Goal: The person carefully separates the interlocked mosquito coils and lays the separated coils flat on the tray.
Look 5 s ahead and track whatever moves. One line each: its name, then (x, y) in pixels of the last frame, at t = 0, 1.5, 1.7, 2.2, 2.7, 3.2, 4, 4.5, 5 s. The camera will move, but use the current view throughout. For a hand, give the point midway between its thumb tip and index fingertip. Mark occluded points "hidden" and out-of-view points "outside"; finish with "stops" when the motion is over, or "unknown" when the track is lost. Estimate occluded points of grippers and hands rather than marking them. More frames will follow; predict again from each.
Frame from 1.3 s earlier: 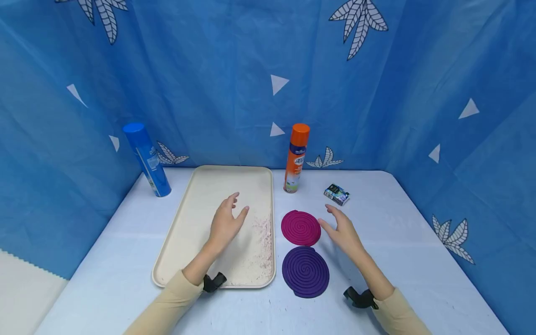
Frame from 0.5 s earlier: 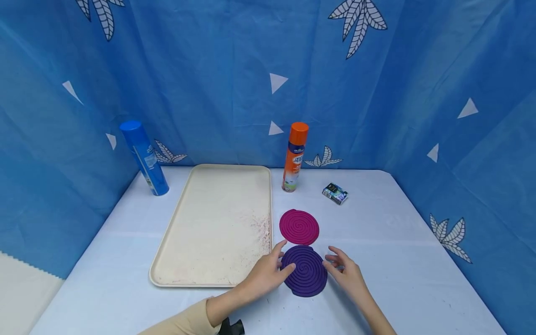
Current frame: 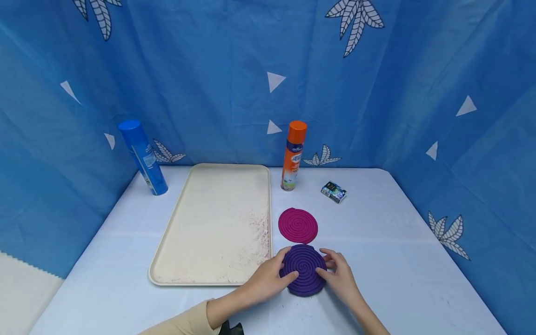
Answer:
purple mosquito coil: (303, 270) (273, 182) (274, 183) (273, 184) (271, 181) (273, 179) (228, 170) (214, 184) (212, 186)
purple mosquito coil: (303, 270) (273, 182) (274, 183) (273, 184) (274, 184) (279, 182) (276, 187) (269, 193) (249, 187)
left hand: (294, 262) (259, 181) (267, 187) (271, 189) (269, 187) (252, 177) (213, 172) (200, 186) (186, 183)
right hand: (319, 262) (289, 179) (289, 180) (284, 178) (283, 178) (294, 174) (293, 183) (284, 189) (262, 184)

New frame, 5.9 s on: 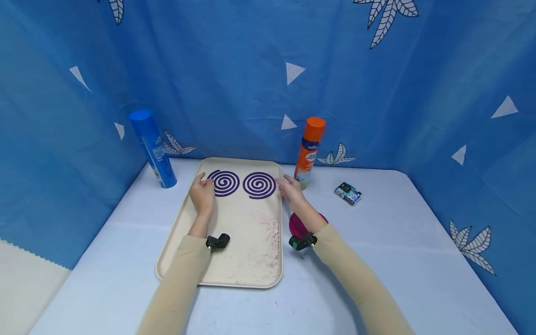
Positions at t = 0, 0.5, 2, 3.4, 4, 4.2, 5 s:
pink mosquito coil: (305, 225) (305, 225) (303, 193) (299, 196) (296, 196) (291, 197) (273, 189)
pink mosquito coil: (305, 225) (305, 225) (303, 193) (302, 196) (299, 197) (297, 197) (296, 192)
left hand: (205, 176) (261, 188) (295, 201) (274, 189) (270, 186) (267, 185) (248, 179)
right hand: (281, 178) (320, 192) (313, 191) (318, 182) (314, 184) (312, 185) (317, 181)

